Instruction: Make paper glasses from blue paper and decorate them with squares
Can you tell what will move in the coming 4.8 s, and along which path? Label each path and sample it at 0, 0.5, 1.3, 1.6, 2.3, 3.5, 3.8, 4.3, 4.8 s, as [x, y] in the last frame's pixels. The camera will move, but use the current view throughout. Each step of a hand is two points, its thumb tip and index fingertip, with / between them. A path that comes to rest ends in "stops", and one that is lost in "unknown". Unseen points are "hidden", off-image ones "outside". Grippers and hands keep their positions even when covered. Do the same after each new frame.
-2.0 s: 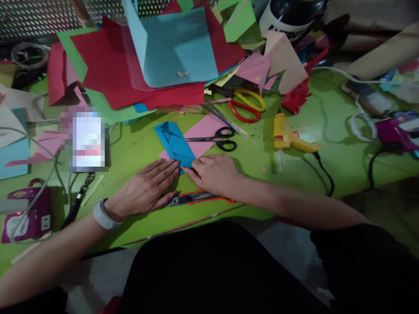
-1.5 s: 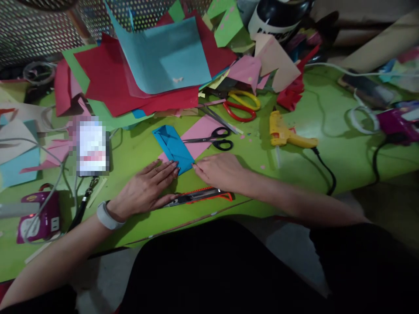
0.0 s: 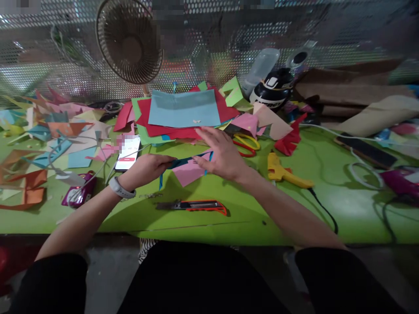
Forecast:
folded blue paper: [185, 162] [181, 157] [180, 156] [181, 160] [183, 161] [179, 161] [179, 158] [177, 167] [179, 172]
left hand: [169, 163]/[177, 160] [157, 156]/[161, 151] [158, 156]/[160, 145] [157, 152]/[159, 145] [162, 163]/[162, 151] [157, 156]/[157, 150] [159, 160]/[158, 146] [167, 177]/[171, 181] [172, 189]/[173, 183]
right hand: [196, 156]/[193, 135] [194, 164]/[189, 158] [199, 164]/[196, 150] [200, 166]/[195, 151] [206, 165]/[196, 150] [196, 158]/[193, 149] [198, 156]/[193, 144] [192, 167]/[185, 168] [191, 173]/[184, 175]

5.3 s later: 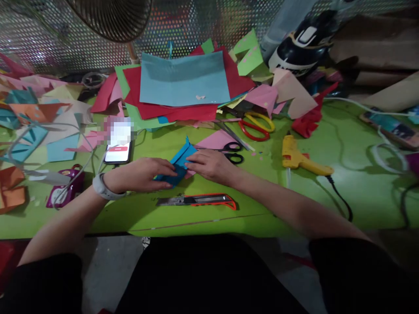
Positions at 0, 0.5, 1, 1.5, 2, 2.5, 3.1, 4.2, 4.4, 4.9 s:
left hand: [172, 188]/[180, 179] [171, 174]/[181, 165] [170, 175]/[180, 170] stops
right hand: [189, 169]/[184, 168] [190, 164]/[186, 165] [186, 160]/[189, 162] [186, 156]/[190, 159] [185, 155]/[191, 158] [184, 154]/[191, 158] [190, 163]/[187, 163] [186, 158]/[189, 160] [187, 156]/[190, 158] [187, 160]/[189, 162]

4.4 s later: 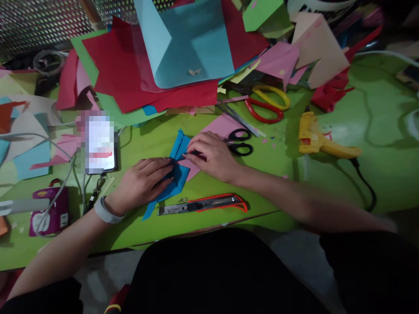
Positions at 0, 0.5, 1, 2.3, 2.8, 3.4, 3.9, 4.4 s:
folded blue paper: [176, 174] [176, 176] [176, 177] [177, 177] [177, 176] [171, 174] [164, 173] [168, 179]
left hand: [171, 180]/[176, 169] [169, 183]/[175, 172] [170, 184]/[178, 172] [173, 184]/[180, 168] [173, 188]/[180, 165] [162, 180]/[172, 162] [153, 177]/[162, 153] [160, 181]/[171, 169]
right hand: [184, 155]/[188, 157] [184, 162]/[188, 162] [184, 158]/[189, 159] [189, 160]/[191, 163] [186, 165]/[191, 163] [187, 170]/[187, 168] [189, 165]/[188, 165] [184, 180]/[180, 168]

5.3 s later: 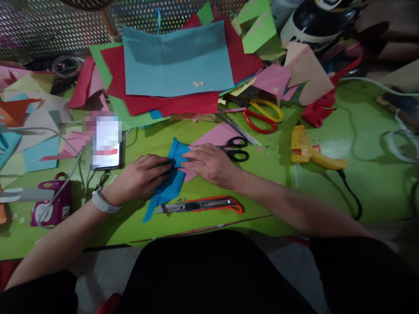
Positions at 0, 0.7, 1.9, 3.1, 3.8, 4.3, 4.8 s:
left hand: [166, 177]/[176, 167] [170, 186]/[179, 171] [169, 184]/[179, 167] [180, 188]/[180, 165] [179, 187]/[180, 166] [178, 187]/[182, 164] [174, 181]/[181, 165]
right hand: [188, 164]/[180, 168] [182, 158]/[186, 160] [183, 156]/[186, 159] [183, 156]/[185, 157] [183, 161]/[192, 160] [184, 161]/[193, 159] [184, 166]/[191, 162]

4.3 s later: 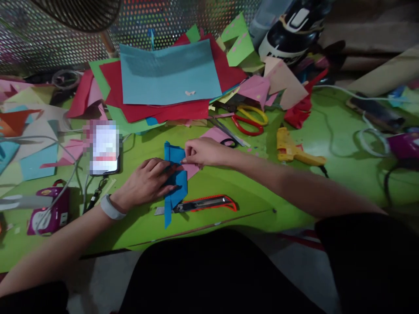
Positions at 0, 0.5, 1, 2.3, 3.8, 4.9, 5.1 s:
right hand: [181, 164]/[189, 162] [180, 169]/[187, 164] [174, 174]/[187, 165] [175, 172]/[184, 166] [176, 173]/[184, 166] [184, 170]/[193, 163] [176, 170]/[188, 167]

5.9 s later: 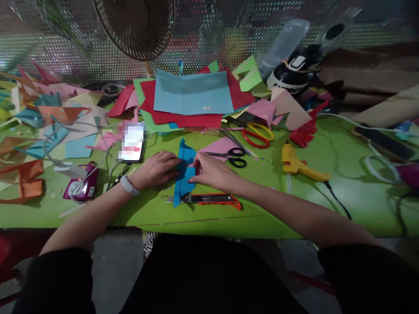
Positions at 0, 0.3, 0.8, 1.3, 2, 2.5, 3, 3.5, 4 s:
left hand: [179, 173]/[183, 162] [177, 170]/[178, 159] [184, 182]/[182, 170] [184, 180]/[185, 168] [189, 183]/[189, 162] stops
right hand: [189, 182]/[194, 168] [190, 160]/[189, 153] [192, 162]/[191, 161] [196, 164]/[193, 167] [200, 163]/[194, 165] [199, 162]/[195, 165] [200, 165]/[195, 167] [201, 169]/[199, 170] [189, 164]/[198, 169]

